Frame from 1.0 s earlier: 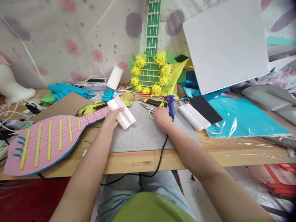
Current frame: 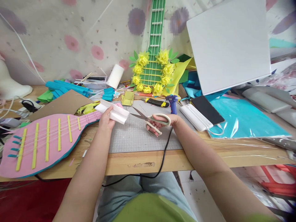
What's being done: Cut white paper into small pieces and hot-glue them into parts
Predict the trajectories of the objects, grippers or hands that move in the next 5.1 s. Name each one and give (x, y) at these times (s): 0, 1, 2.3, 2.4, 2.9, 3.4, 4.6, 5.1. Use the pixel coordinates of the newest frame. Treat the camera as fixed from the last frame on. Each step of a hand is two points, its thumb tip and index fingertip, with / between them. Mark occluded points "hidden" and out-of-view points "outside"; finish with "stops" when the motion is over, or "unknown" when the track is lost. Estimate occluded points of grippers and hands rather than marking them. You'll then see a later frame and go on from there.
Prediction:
creased white paper sheet: (114, 112) (121, 112) (118, 111) (119, 112) (120, 111) (126, 113) (126, 114) (128, 115)
left hand: (113, 107)/(110, 103) (121, 108)/(118, 103) (119, 107)/(116, 102) (119, 107)/(116, 102) (120, 107)/(116, 102) (127, 110)/(123, 104) (127, 111)/(123, 106) (130, 112)/(126, 106)
right hand: (152, 115)/(150, 130) (149, 112)/(146, 128) (152, 114)/(150, 126) (152, 114)/(150, 126) (152, 113)/(150, 128) (151, 111)/(148, 128) (150, 113)/(149, 124) (152, 111)/(149, 127)

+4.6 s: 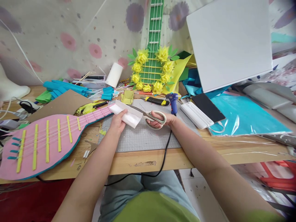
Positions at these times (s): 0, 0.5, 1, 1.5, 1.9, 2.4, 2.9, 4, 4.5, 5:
cream-handled scissors: (148, 115) (149, 117) (147, 114) (146, 114) (146, 113) (147, 114) (145, 113) (145, 113) (151, 103) (146, 108)
creased white paper sheet: (126, 113) (128, 115) (129, 114) (130, 114) (130, 115) (130, 115) (132, 117) stops
white paper strip: hidden hidden hidden hidden hidden hidden (145, 119) (145, 119) (141, 114) (145, 121)
left hand: (127, 110)/(123, 105) (130, 111)/(125, 105) (133, 111)/(129, 106) (133, 111)/(130, 106) (133, 111)/(130, 107) (134, 112)/(131, 108) (138, 114)/(134, 108) (139, 115)/(136, 109) (135, 113)/(129, 108) (136, 114)/(129, 108)
right hand: (150, 112)/(149, 123) (153, 110)/(150, 126) (149, 108)/(147, 124) (149, 109)/(146, 122) (148, 109)/(147, 121) (149, 109)/(148, 123) (148, 109)/(148, 122) (145, 109)/(147, 119) (145, 111)/(150, 111) (142, 117)/(145, 112)

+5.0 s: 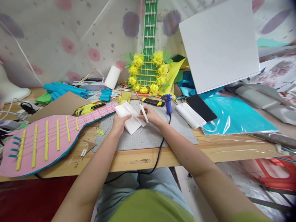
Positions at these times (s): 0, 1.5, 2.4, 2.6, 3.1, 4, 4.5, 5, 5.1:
cream-handled scissors: (142, 109) (140, 110) (151, 106) (152, 105) (154, 103) (152, 104) (155, 102) (139, 120) (139, 119)
creased white paper sheet: (128, 118) (126, 118) (100, 97) (102, 99) (102, 99) (95, 97) (109, 96) (109, 82) (112, 88)
white paper strip: (138, 119) (148, 109) stops
left hand: (132, 115)/(126, 109) (124, 114)/(118, 109) (98, 92)/(93, 90) (95, 92)/(88, 90) (152, 114)/(152, 111) (109, 98)/(111, 95) (108, 90)/(108, 89) (101, 79)/(97, 69) (103, 83)/(98, 76)
right hand: (138, 118)/(142, 112) (135, 120)/(139, 115) (149, 109)/(154, 109) (151, 107)/(155, 108) (154, 108)/(157, 106) (152, 108)/(156, 108) (153, 106)/(157, 106) (142, 123)/(145, 121) (141, 121)/(144, 120)

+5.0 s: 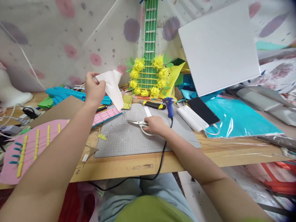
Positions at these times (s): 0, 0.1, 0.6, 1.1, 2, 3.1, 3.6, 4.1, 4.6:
cream-handled scissors: (141, 124) (141, 123) (146, 111) (143, 106) (150, 118) (149, 116) (150, 116) (150, 116) (147, 115)
creased white paper sheet: (111, 87) (114, 92) (127, 111) stops
left hand: (103, 83)/(99, 74) (105, 88)/(100, 80) (120, 107)/(115, 104) (129, 113)/(127, 109) (128, 113)/(125, 110) (128, 113)/(125, 111) (128, 114)/(125, 111) (128, 114)/(128, 113) (129, 114)/(128, 113)
right hand: (144, 127)/(147, 125) (142, 125)/(146, 124) (135, 114)/(140, 116) (134, 109)/(140, 107) (149, 119)/(154, 126) (149, 118)/(155, 122) (151, 118)/(155, 122) (152, 119)/(156, 122) (148, 117)/(151, 122)

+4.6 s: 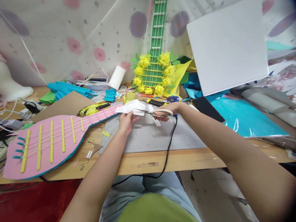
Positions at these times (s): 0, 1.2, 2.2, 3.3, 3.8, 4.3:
cream-handled scissors: (153, 113) (149, 111) (144, 112) (145, 111) (140, 110) (138, 110)
left hand: (133, 111)/(133, 110) (132, 112)/(133, 110) (132, 112)/(133, 111) (127, 112)/(129, 111) stops
right hand: (154, 115)/(156, 120) (151, 113)/(156, 117) (145, 112)/(150, 118) (145, 113)/(149, 118) (139, 111)/(145, 117) (137, 111)/(143, 116)

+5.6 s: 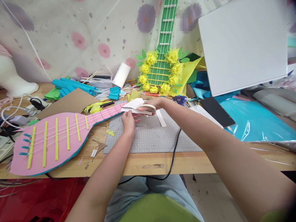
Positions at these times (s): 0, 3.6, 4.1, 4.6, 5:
cream-handled scissors: (138, 109) (162, 108) (162, 108) (165, 101) (164, 99)
white paper strip: (136, 112) (157, 109) (158, 110) (157, 109) (155, 109)
left hand: (132, 110)/(133, 110) (154, 107)/(153, 102) (157, 107)/(156, 106) (154, 107)/(153, 103) (151, 108)/(149, 104)
right hand: (137, 110)/(145, 113) (160, 117)/(163, 113) (161, 117)/(165, 114) (157, 105)/(161, 103) (157, 108)/(161, 104)

